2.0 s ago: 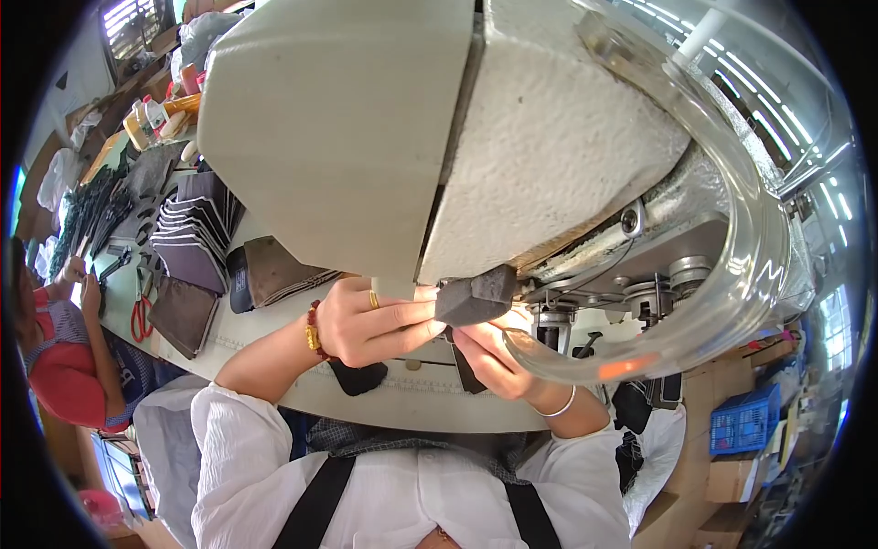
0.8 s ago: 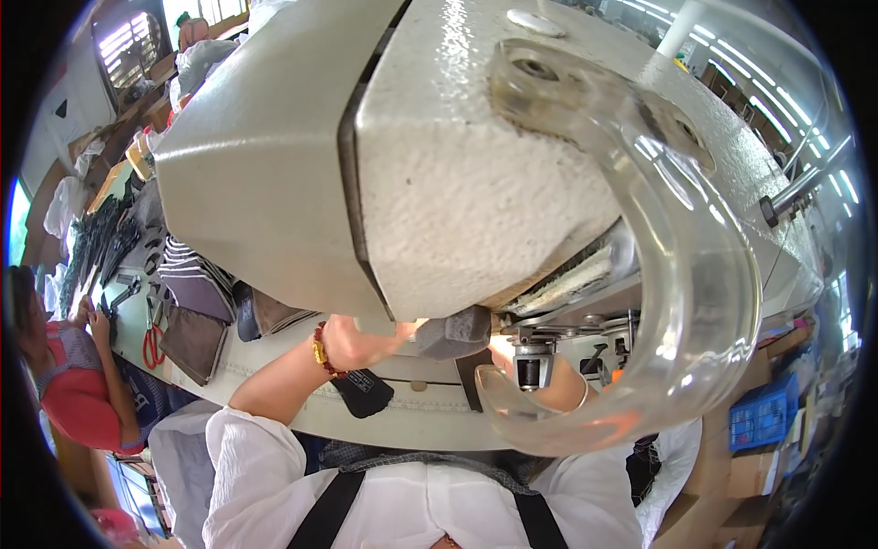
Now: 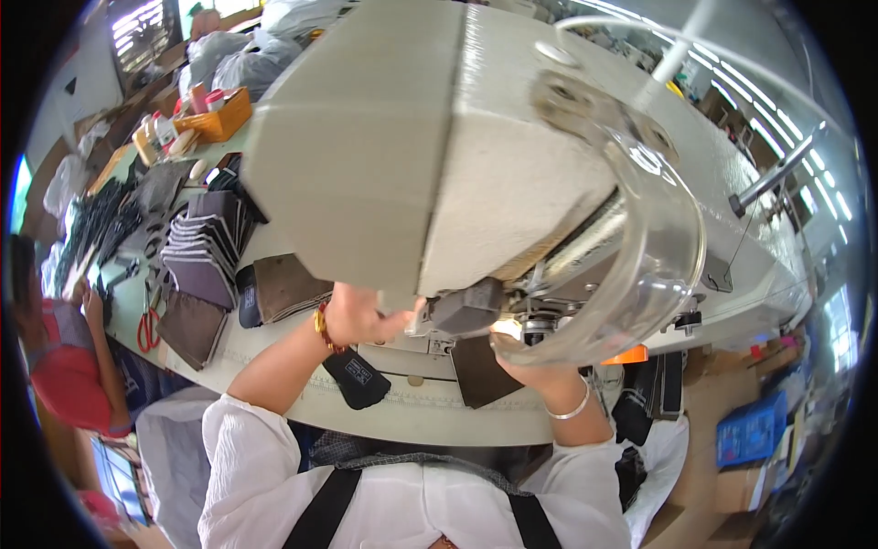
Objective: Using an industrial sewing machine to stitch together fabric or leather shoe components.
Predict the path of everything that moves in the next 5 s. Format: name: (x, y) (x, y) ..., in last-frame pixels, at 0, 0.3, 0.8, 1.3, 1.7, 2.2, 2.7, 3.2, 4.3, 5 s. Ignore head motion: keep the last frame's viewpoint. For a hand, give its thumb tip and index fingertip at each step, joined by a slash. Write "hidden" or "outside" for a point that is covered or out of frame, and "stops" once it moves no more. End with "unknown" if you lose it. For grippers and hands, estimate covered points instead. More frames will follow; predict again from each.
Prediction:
brown shoe panel with black tip: hidden hidden (292, 257) (281, 293) stops
brown shoe panel: (484, 371) (484, 371) (484, 371) (484, 371) (484, 371) (482, 379) (478, 371) (496, 418) (479, 360) (476, 355)
black shoe piece with white label: (357, 377) (357, 377) (357, 377) (357, 377) (357, 377) (362, 384) (368, 384) (392, 403) (423, 365) (421, 360)
left hand: (405, 286)/(413, 273) (416, 206)/(436, 206) (263, 247)/(264, 226) (301, 328)/(312, 317) (344, 381)/(343, 378) (342, 375)/(349, 371) (349, 370)/(359, 358) (380, 355)/(399, 343) (411, 339)/(420, 327) (412, 331)/(422, 316)
right hand: (498, 332)/(497, 314) (504, 398)/(488, 361) (514, 381)/(486, 355) (517, 384)/(488, 352) (514, 391)/(487, 353) (507, 379)/(485, 350) (494, 375)/(476, 348) (502, 386)/(490, 351) (496, 373)/(456, 341) (498, 359)/(465, 330)

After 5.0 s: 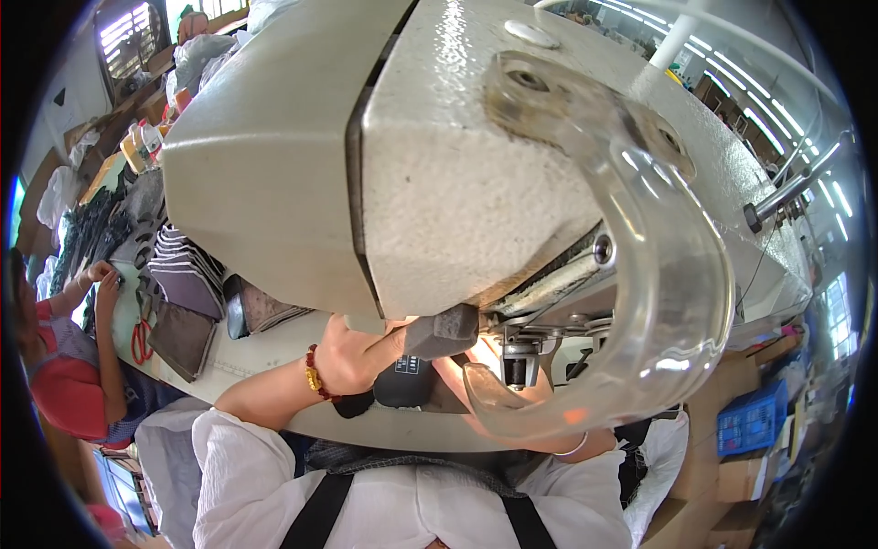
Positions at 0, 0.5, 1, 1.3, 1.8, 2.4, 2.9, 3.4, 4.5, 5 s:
brown shoe panel: (449, 388) (455, 382) (445, 380) (445, 378) (455, 372) (456, 366) (458, 364) (455, 370) hidden hidden
left hand: (398, 339)/(408, 324) (402, 339)/(419, 324) (392, 339)/(414, 321) (395, 354)/(413, 335) (392, 352)/(406, 347) (398, 355)/(409, 346) (399, 355)/(412, 347) (389, 357)/(405, 347) (399, 341)/(406, 338) (405, 350)/(413, 345)
right hand: (488, 366)/(452, 339) (480, 394)/(445, 350) (492, 343)/(450, 331) (482, 371)/(452, 358) (462, 386)/(442, 377) (463, 386)/(443, 380) (464, 383)/(443, 377) (461, 387)/(435, 385) (474, 335)/(449, 331) (468, 339)/(448, 339)

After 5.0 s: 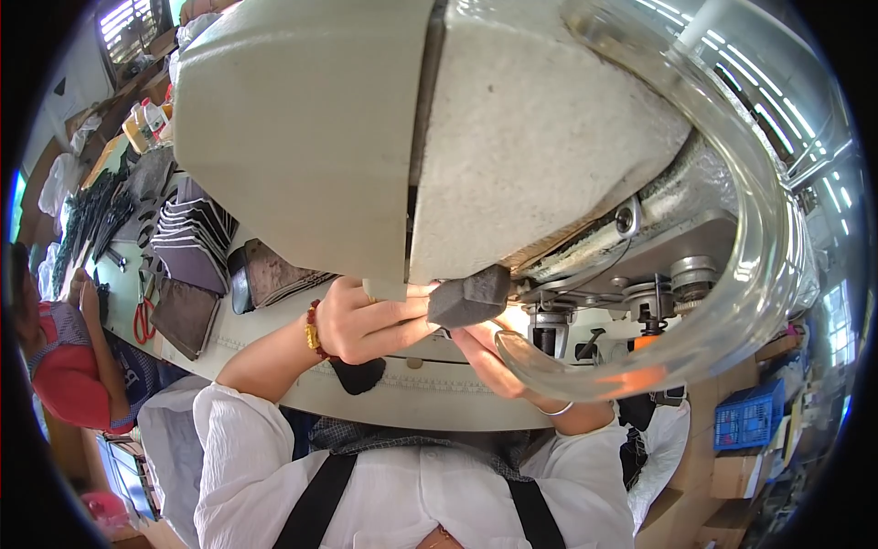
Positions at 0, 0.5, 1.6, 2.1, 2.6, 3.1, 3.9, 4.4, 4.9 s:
brown shoe panel: hidden hidden hidden hidden hidden (372, 173) (294, 255) stops
black shoe piece with white label: hidden hidden hidden hidden hidden (314, 197) (239, 280) stops
left hand: (417, 323)/(426, 318) (406, 322)/(414, 321) (404, 292)/(408, 285) (411, 285)/(415, 277) (410, 240)/(414, 216) (326, 179)/(328, 164) (324, 348)/(331, 332) (318, 343)/(331, 331) (311, 347)/(320, 331)
right hand: (480, 314)/(460, 313) (469, 323)/(455, 313) (504, 316)/(476, 306) (523, 301)/(490, 291) (520, 316)/(488, 300) (524, 404)/(507, 400) (633, 426)/(618, 430) (560, 487)/(562, 489) (567, 480)/(569, 479)

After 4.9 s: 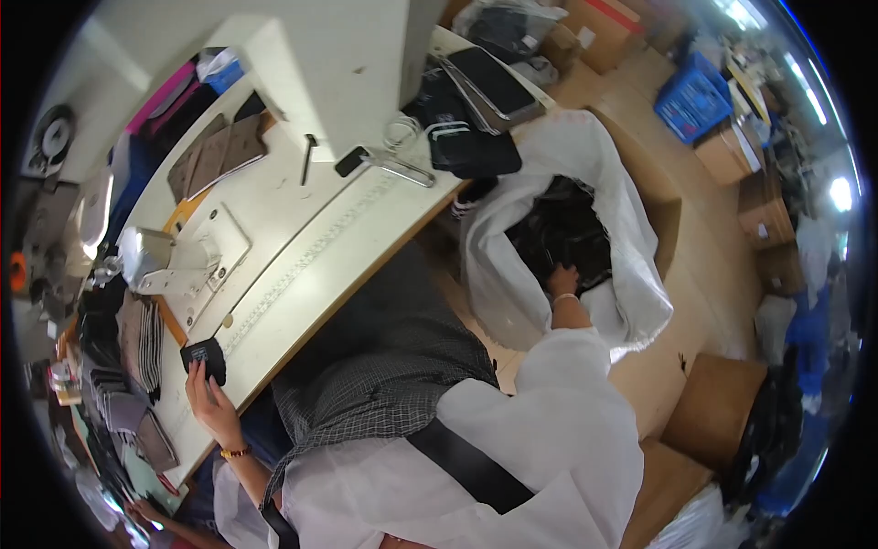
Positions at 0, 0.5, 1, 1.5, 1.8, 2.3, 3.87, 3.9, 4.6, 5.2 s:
stack of brown shoe panels: hidden hidden (579, 215) (254, 311) (226, 323) (238, 296) (197, 325) stops
brown shoe panel: hidden hidden hidden hidden hidden hidden (258, 241) (256, 238) (194, 265) (202, 271)
black shoe piece with white label: (204, 361) (204, 361) (204, 361) (204, 361) (204, 361) (204, 361) (224, 348) (224, 349) (148, 347) (165, 313)
left hand: (208, 378)/(200, 362) (224, 370)/(213, 359) (231, 368)/(214, 356) (350, 320)/(334, 263) (316, 306)/(306, 275) (324, 296)/(293, 260) (224, 369)/(217, 350) (225, 368)/(217, 349) (144, 354)/(126, 330) (162, 319)/(141, 295)
right hand: (557, 271)/(559, 267) (560, 257)/(566, 256) (602, 216)/(605, 210) (333, 238)/(322, 222) (276, 246)/(270, 242) (298, 216)/(290, 203) (290, 245)/(243, 241) (287, 241)/(242, 237) (226, 266)/(167, 253) (224, 282)/(160, 264)

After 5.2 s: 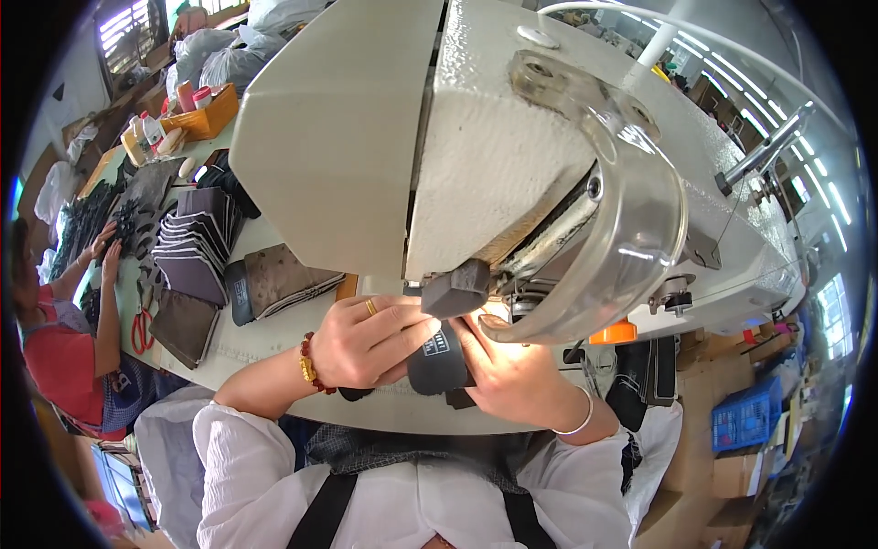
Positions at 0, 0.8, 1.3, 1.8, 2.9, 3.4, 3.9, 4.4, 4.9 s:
brown shoe panel: (480, 354) (454, 368) (452, 367) (456, 360) (450, 356) (461, 346) (462, 342) (465, 344) hidden
black shoe piece with white label: (436, 357) (416, 358) (413, 356) (412, 345) (407, 348) (412, 353) (413, 357) (417, 362) hidden
left hand: (412, 346)/(429, 320) (402, 331)/(401, 321) (396, 323)/(413, 307) (405, 318)/(423, 302) (393, 331)/(411, 320) (403, 332)/(417, 323) (406, 334)/(421, 328) (402, 349)/(418, 338) (398, 331)/(407, 327)
right hand: (475, 370)/(453, 310) (487, 342)/(457, 322) (486, 336)/(455, 317) (479, 356)/(450, 327) (476, 352)/(448, 334) (455, 366)/(448, 365) (455, 369)/(447, 367) (462, 366)/(445, 365) (453, 354)/(432, 348)

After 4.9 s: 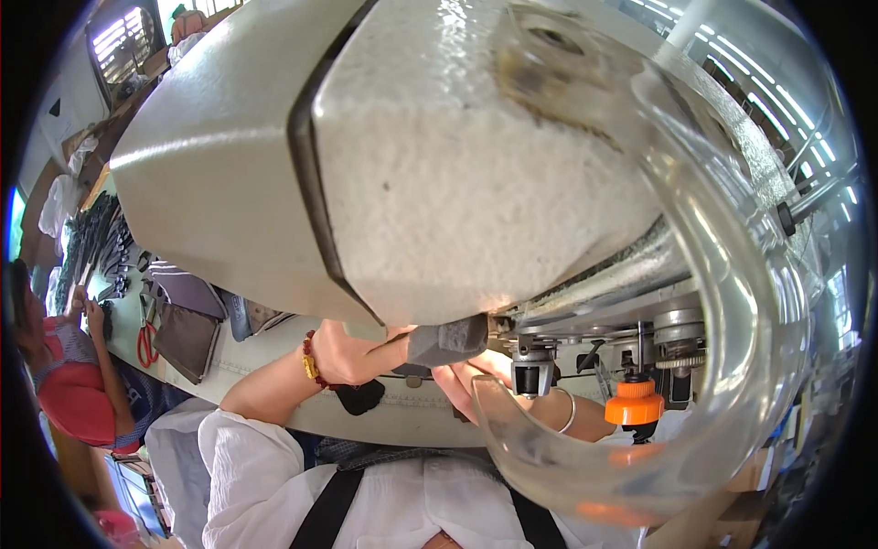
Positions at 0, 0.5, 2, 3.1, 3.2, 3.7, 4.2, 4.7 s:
black shoe piece with white label: hidden hidden hidden hidden hidden (239, 285) (238, 303) (238, 303)
brown shoe panel: hidden hidden hidden (496, 371) (496, 371) (496, 371) (500, 364) (524, 380)
left hand: (401, 343)/(410, 340) (413, 315)/(419, 296) (389, 325)/(389, 316) (420, 196)/(430, 174) (404, 187)/(413, 166) (250, 267)/(252, 244) (340, 381)/(344, 376) (339, 366)/(350, 358)
right hand: (459, 368)/(436, 363) (469, 342)/(441, 336) (488, 328)/(474, 318) (503, 415)/(486, 374) (506, 414)/(481, 368) (510, 412)/(485, 369) (519, 392)/(490, 364) (534, 389)/(510, 358)

